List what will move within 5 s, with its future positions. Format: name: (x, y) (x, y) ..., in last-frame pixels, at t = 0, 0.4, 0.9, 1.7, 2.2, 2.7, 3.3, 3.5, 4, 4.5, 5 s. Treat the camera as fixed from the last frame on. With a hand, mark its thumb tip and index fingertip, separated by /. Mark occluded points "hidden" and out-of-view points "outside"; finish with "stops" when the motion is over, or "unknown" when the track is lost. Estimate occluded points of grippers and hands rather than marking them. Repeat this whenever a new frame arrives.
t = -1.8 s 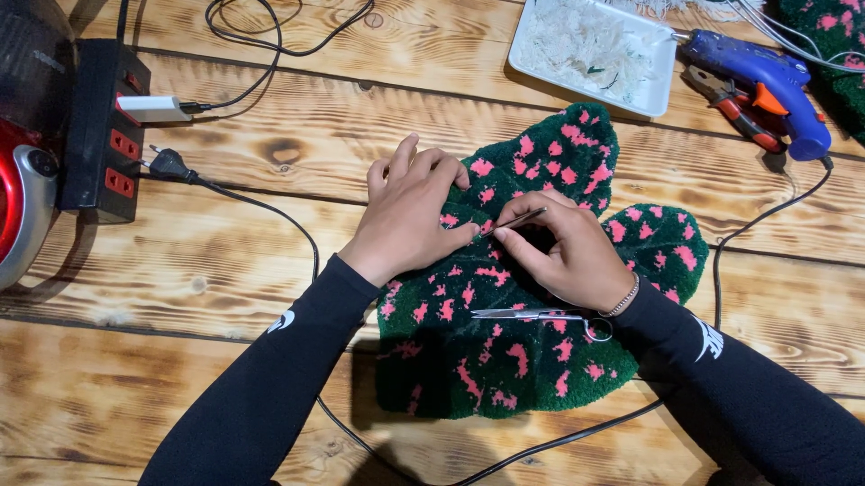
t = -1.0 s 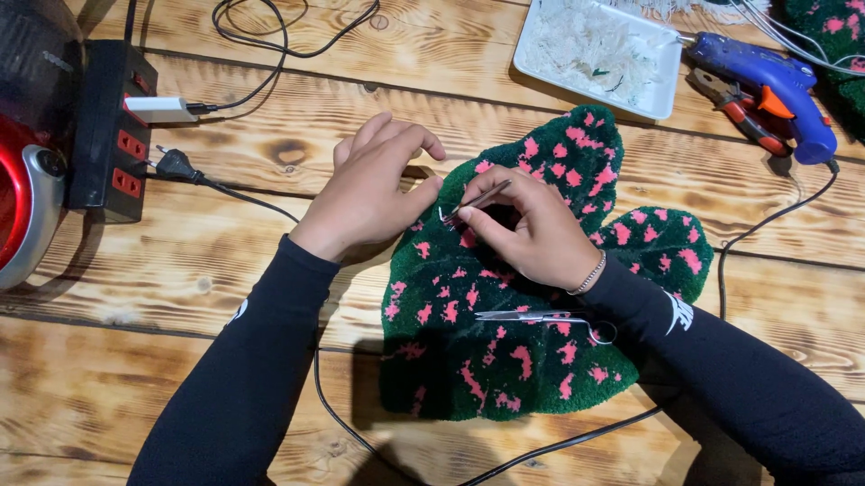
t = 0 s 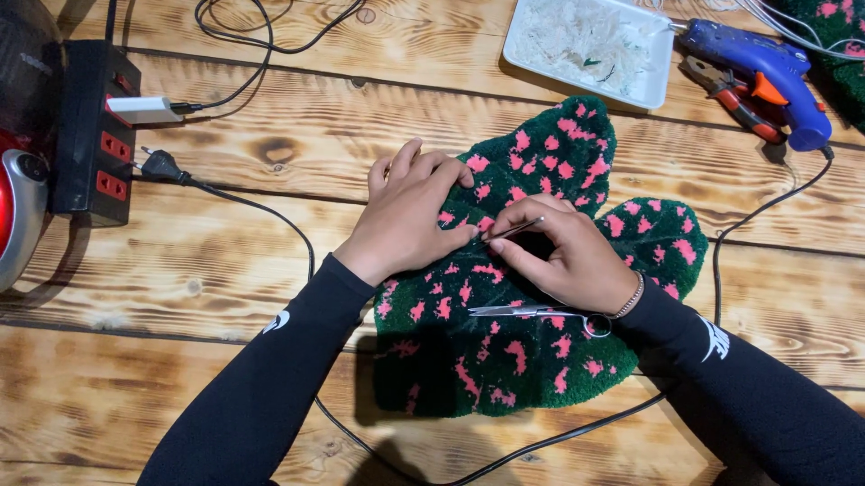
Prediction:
metal tweezers: (514, 229) (516, 226) (514, 224) (478, 196) (510, 187) (523, 188) (563, 171) (585, 151) (596, 152) (562, 177) (526, 252)
small white thread scrap: hidden hidden hidden (434, 215) (435, 218) (449, 221) (463, 167) hidden hidden hidden hidden
left hand: (469, 236)/(463, 185) (468, 236)/(462, 186) (469, 237)/(462, 186) (421, 197)/(428, 174) (429, 231)/(425, 218) (441, 226)/(433, 225) (459, 170)/(450, 172) (514, 86)/(505, 93) (536, 62)/(528, 63) (479, 203)/(460, 158) (459, 236)/(456, 155)
right hand: (498, 249)/(501, 233) (498, 244)/(500, 228) (498, 240)/(499, 226) (466, 215)/(467, 201) (494, 204)/(494, 187) (505, 204)/(508, 187) (548, 185)/(550, 168) (568, 164)/(569, 150) (581, 161)/(581, 152) (543, 195)/(542, 176) (511, 268)/(507, 252)

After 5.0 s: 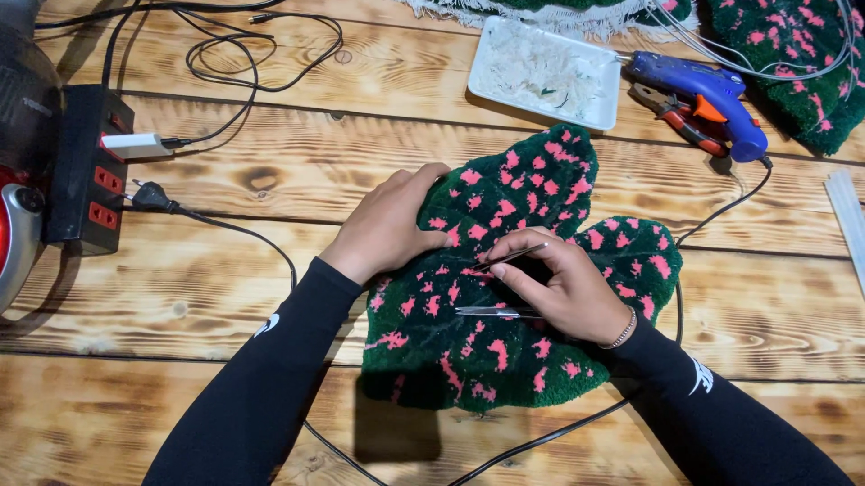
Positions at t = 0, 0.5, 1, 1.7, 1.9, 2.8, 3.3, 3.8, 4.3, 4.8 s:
left hand: (449, 244)/(443, 169) (475, 275)/(454, 181) (472, 269)/(456, 183) stops

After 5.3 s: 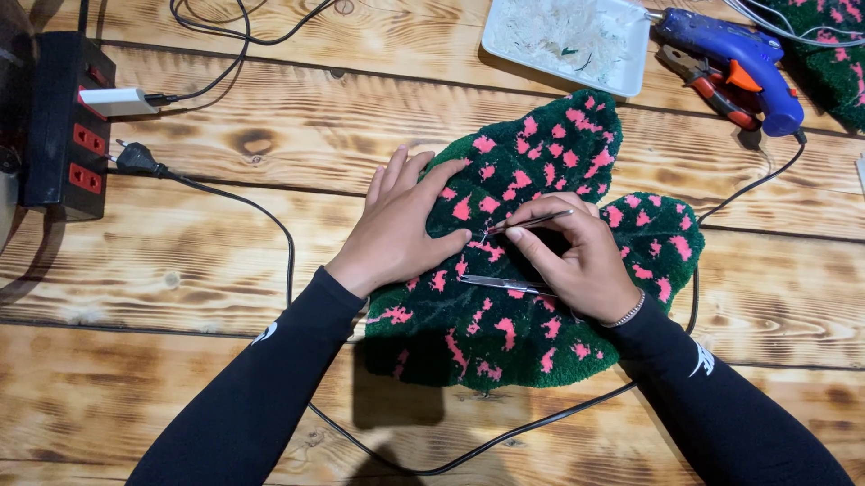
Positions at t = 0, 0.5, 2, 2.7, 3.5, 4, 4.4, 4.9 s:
metal tweezers: (530, 223) (520, 237) (525, 237) (522, 245) (533, 232) (527, 236) (535, 229) (507, 256)
small bunch of white threads: (485, 234) (480, 240) hidden hidden (481, 248) (476, 249) (478, 245) (471, 236)
left hand: (465, 240)/(460, 167) (463, 246)/(462, 220) (473, 227)/(463, 230) (470, 222)/(464, 223) (476, 252)/(470, 253) (470, 265)/(471, 251) (471, 247)/(465, 246) (465, 238)/(458, 235)
right hand: (513, 236)/(513, 224) (502, 258)/(500, 243) (508, 257)/(506, 244) (507, 266)/(505, 253) (515, 247)/(515, 236) (510, 253)/(511, 239) (517, 244)/(515, 229) (491, 272)/(488, 258)

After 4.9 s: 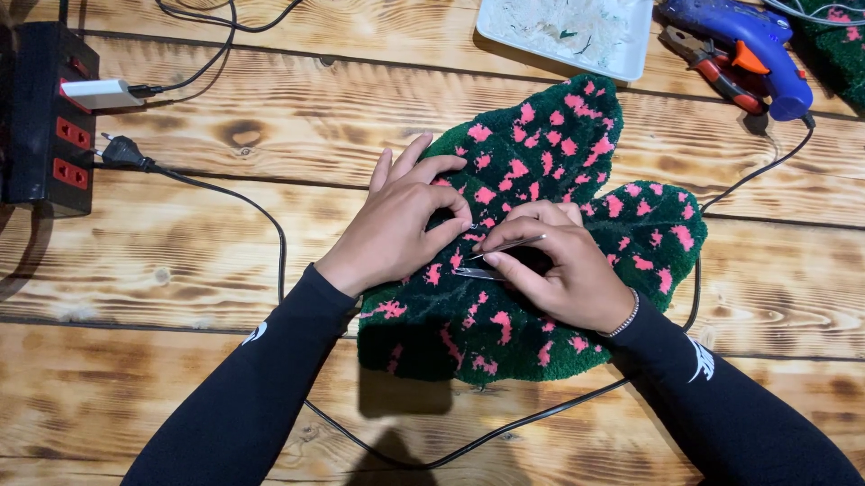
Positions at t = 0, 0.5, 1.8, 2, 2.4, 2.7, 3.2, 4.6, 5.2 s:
metal tweezers: (508, 247) (503, 242) (504, 244) (503, 245) (508, 238) (518, 227) (519, 225) (504, 247) (505, 243)
small bunch of white threads: (472, 227) (469, 226) (470, 229) (469, 229) (468, 228) (468, 238) stops
left hand: (465, 228)/(458, 226) (461, 226)/(455, 226) (460, 231)/(454, 229) (461, 231)/(453, 229) (459, 232)/(454, 230) (461, 237)/(455, 234) (460, 259)/(454, 248) (459, 247)/(448, 243) (456, 246)/(449, 242)
right hand: (492, 263)/(489, 249) (487, 260)/(482, 245) (487, 264)/(484, 251) (486, 265)/(482, 252) (490, 258)/(486, 246) (497, 244)/(494, 235) (498, 243)/(498, 229) (488, 265)/(482, 251) (490, 260)/(483, 250)

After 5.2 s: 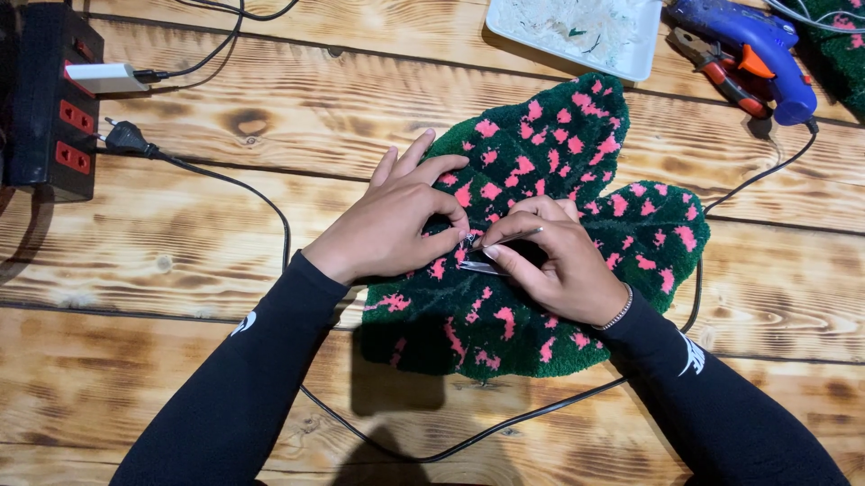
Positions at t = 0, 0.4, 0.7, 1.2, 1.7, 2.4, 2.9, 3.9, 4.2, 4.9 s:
metal tweezers: (508, 239) (524, 226) (519, 234) (512, 238) (508, 240) (511, 236) (507, 239) (516, 228) (522, 219) (562, 191)
small bunch of white threads: (469, 235) (465, 241) (466, 241) (464, 242) (468, 226) (466, 226) (468, 228) (464, 234) (465, 237) (471, 211)
left hand: (459, 241)/(452, 237) (454, 253)/(453, 243) (458, 246)/(452, 242) (458, 255)/(453, 246) (460, 230)/(452, 230) (459, 232)/(451, 229) (459, 233)/(450, 230) (456, 234)/(453, 233) (460, 259)/(455, 241) (466, 215)/(459, 211)
right hand: (493, 256)/(487, 245) (501, 243)/(498, 231) (497, 250)/(495, 236) (496, 254)/(497, 238) (492, 257)/(489, 243) (492, 253)/(490, 240) (490, 257)/(486, 244) (495, 244)/(494, 233) (502, 232)/(500, 218) (542, 207)/(544, 188)

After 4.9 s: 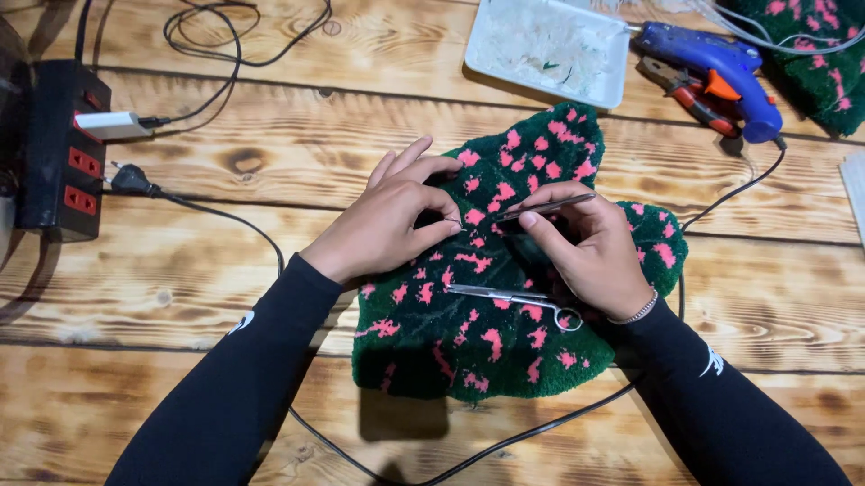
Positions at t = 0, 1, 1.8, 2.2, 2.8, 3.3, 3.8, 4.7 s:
metal tweezers: (546, 207) (603, 160) (621, 198) (631, 201) (586, 250) (537, 274) (521, 283) (521, 282)
green tufted leaf rug with pink spots: (503, 263) (503, 263) (490, 258) (490, 247) (498, 239) stops
left hand: (456, 232)/(449, 228) (517, 65)/(495, 74) (424, 202)/(381, 193) (437, 184)/(394, 177) (473, 245)/(453, 168) (478, 293)/(453, 198) stops
right hand: (527, 222)/(529, 204) (585, 171)/(586, 160) (603, 206)/(606, 193) (611, 207)/(618, 195) (563, 260)/(562, 245) (517, 288)/(521, 274) (506, 299)/(508, 283) (505, 296)/(506, 281)

